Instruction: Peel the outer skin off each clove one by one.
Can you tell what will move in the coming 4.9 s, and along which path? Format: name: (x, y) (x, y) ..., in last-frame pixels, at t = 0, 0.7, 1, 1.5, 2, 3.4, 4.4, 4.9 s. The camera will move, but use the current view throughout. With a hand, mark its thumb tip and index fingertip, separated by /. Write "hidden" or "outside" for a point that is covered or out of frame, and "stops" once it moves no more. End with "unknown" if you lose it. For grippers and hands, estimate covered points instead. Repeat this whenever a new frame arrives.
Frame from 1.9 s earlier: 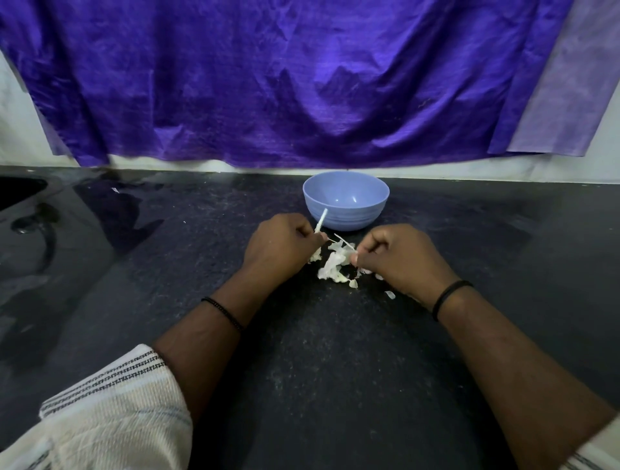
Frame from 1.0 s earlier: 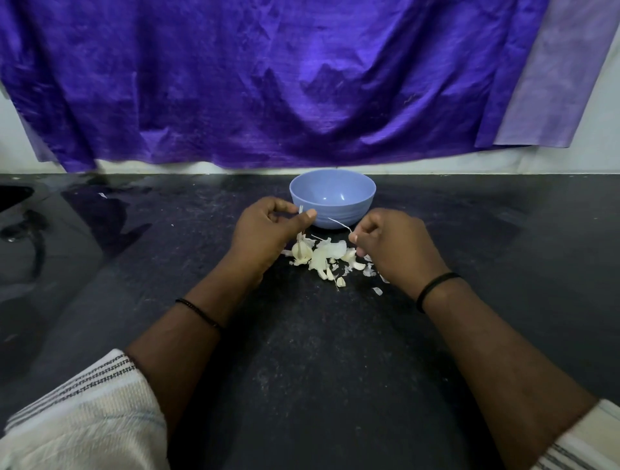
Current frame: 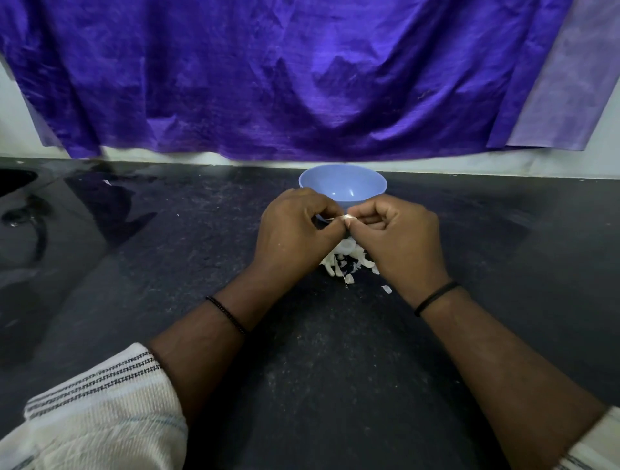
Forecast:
small garlic clove: (348, 219) (346, 216) (351, 205) (347, 207) (343, 213) (345, 213) (360, 216) (348, 207)
left hand: (346, 216)/(344, 217) (337, 216)/(339, 221) (329, 212)/(332, 214) (336, 202)/(338, 188) (333, 207)/(338, 210) (343, 216)/(337, 202) (351, 217)/(355, 207) (340, 211)/(342, 207)
right hand: (346, 220)/(349, 213) (347, 218)/(347, 213) (353, 206)/(354, 200) (350, 208)/(354, 207) (345, 214)/(348, 214) (357, 211)/(354, 211) (364, 218)/(365, 226) (369, 211)/(359, 221)

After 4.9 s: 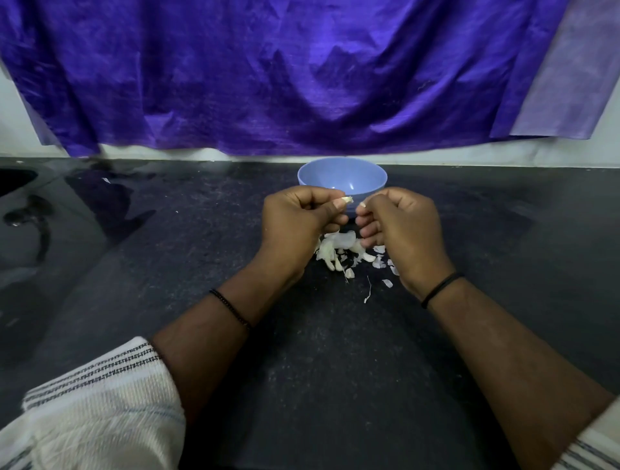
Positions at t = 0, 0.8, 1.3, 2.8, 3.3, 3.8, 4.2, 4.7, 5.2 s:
left hand: (339, 205)/(341, 200) (339, 208)/(345, 207) (348, 213)/(353, 209) (341, 208)/(348, 210) (344, 208)/(350, 213) (334, 203)/(340, 214) (336, 205)/(335, 217) (350, 211)/(346, 221) (346, 215)/(337, 224)
right hand: (369, 204)/(359, 214) (355, 206)/(352, 206) (355, 209)/(358, 215) (359, 206)/(356, 213) (356, 204)/(359, 212) (365, 216)/(369, 232) (351, 197)/(345, 206) (361, 207)/(352, 210) (353, 201)/(345, 207)

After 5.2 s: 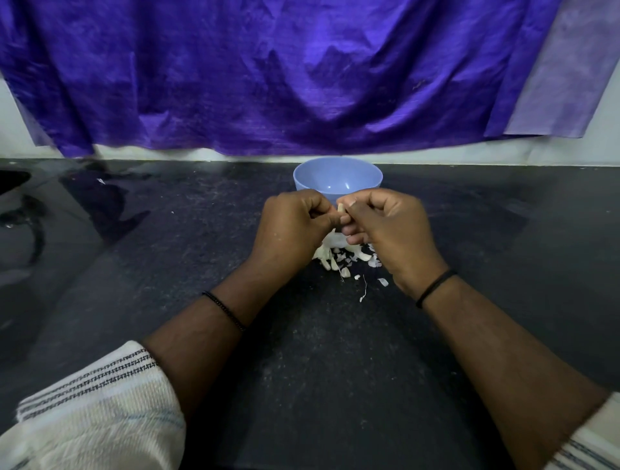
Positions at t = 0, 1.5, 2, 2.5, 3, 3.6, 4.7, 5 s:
small garlic clove: (341, 207) (347, 217) (346, 212) (349, 210) (345, 215) (343, 220) (342, 211) (341, 214)
left hand: (342, 215)/(333, 224) (339, 220)/(340, 225) (337, 213)/(334, 220) (325, 206)/(329, 216) (341, 214)/(340, 222) (337, 220)/(334, 228) (333, 211)/(336, 214) (332, 215)/(336, 218)
right hand: (349, 201)/(340, 207) (350, 209)/(347, 216) (354, 207)/(344, 211) (353, 207)/(340, 205) (349, 211)/(342, 210) (347, 214)/(341, 213) (342, 217)/(344, 211) (340, 219)/(344, 216)

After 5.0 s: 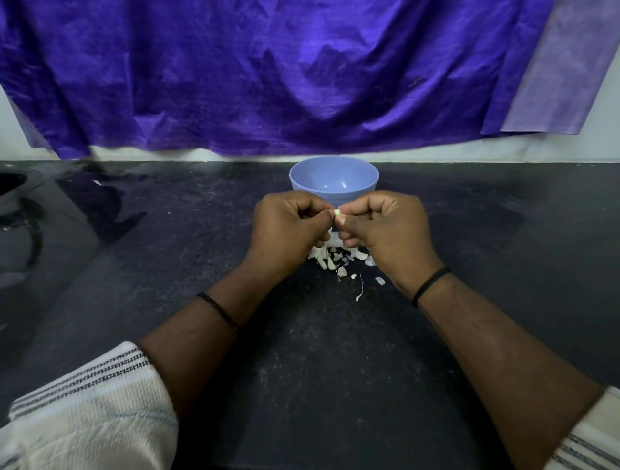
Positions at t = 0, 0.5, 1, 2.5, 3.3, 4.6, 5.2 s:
small garlic clove: (337, 213) (336, 207) (342, 198) (344, 209) (343, 208) (344, 209) (334, 201)
right hand: (336, 218)/(339, 215) (338, 213)/(338, 208) (343, 202)/(341, 198) (345, 211)/(345, 216) (341, 211)/(344, 213) (337, 213)/(351, 222) (345, 207)/(341, 212)

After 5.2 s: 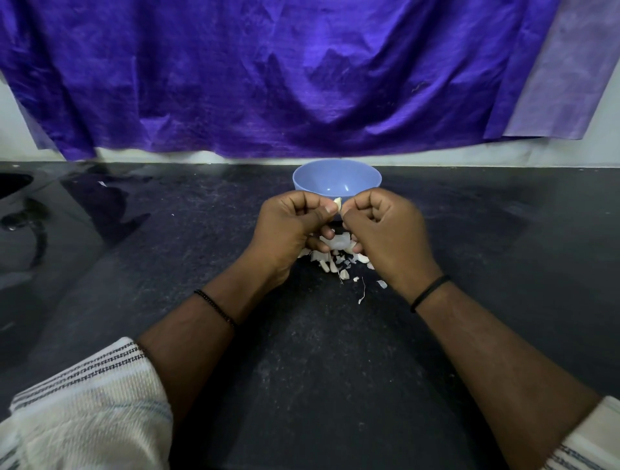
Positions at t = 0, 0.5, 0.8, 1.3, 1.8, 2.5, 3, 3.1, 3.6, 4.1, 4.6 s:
left hand: (330, 210)/(333, 213) (335, 217)/(335, 217) (339, 221)/(337, 220) (336, 217)/(334, 217) (338, 215)/(341, 218) (329, 211)/(333, 218) (332, 217)/(334, 221) (332, 216)/(334, 220) (328, 210)/(336, 211) (334, 217)/(338, 224) (335, 215)/(332, 222)
right hand: (348, 210)/(344, 215) (345, 217)/(347, 222) (336, 216)/(347, 226) (345, 217)/(346, 222) (342, 218)/(348, 224) (341, 210)/(336, 207) (341, 213)/(339, 216) (341, 211)/(339, 216) (340, 210)/(338, 198) (338, 215)/(334, 209) (339, 214)/(336, 210)

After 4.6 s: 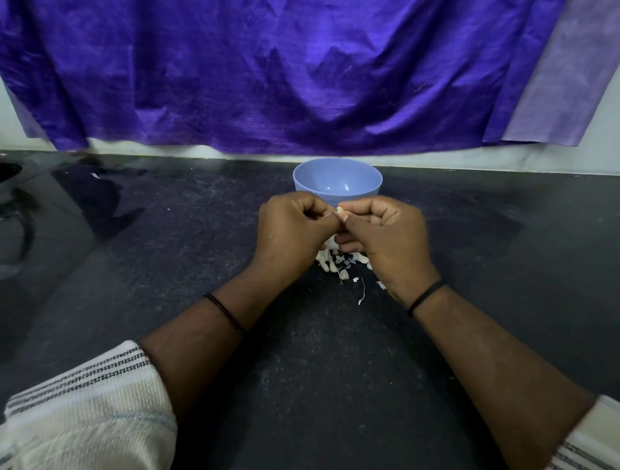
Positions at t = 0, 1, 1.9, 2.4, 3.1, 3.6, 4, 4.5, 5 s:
left hand: (337, 214)/(333, 221) (327, 214)/(329, 218) (328, 213)/(328, 218) (325, 214)/(328, 218) (321, 212)/(325, 217) (316, 208)/(319, 213) (313, 207)/(314, 215) (321, 211)/(329, 217) (329, 213)/(332, 217)
right hand: (341, 213)/(338, 209) (343, 210)/(338, 205) (345, 208)/(338, 202) (345, 207)/(334, 200) (344, 214)/(336, 197) (346, 216)/(340, 194) (353, 213)/(341, 196) (346, 210)/(342, 202) (342, 218)/(336, 210)

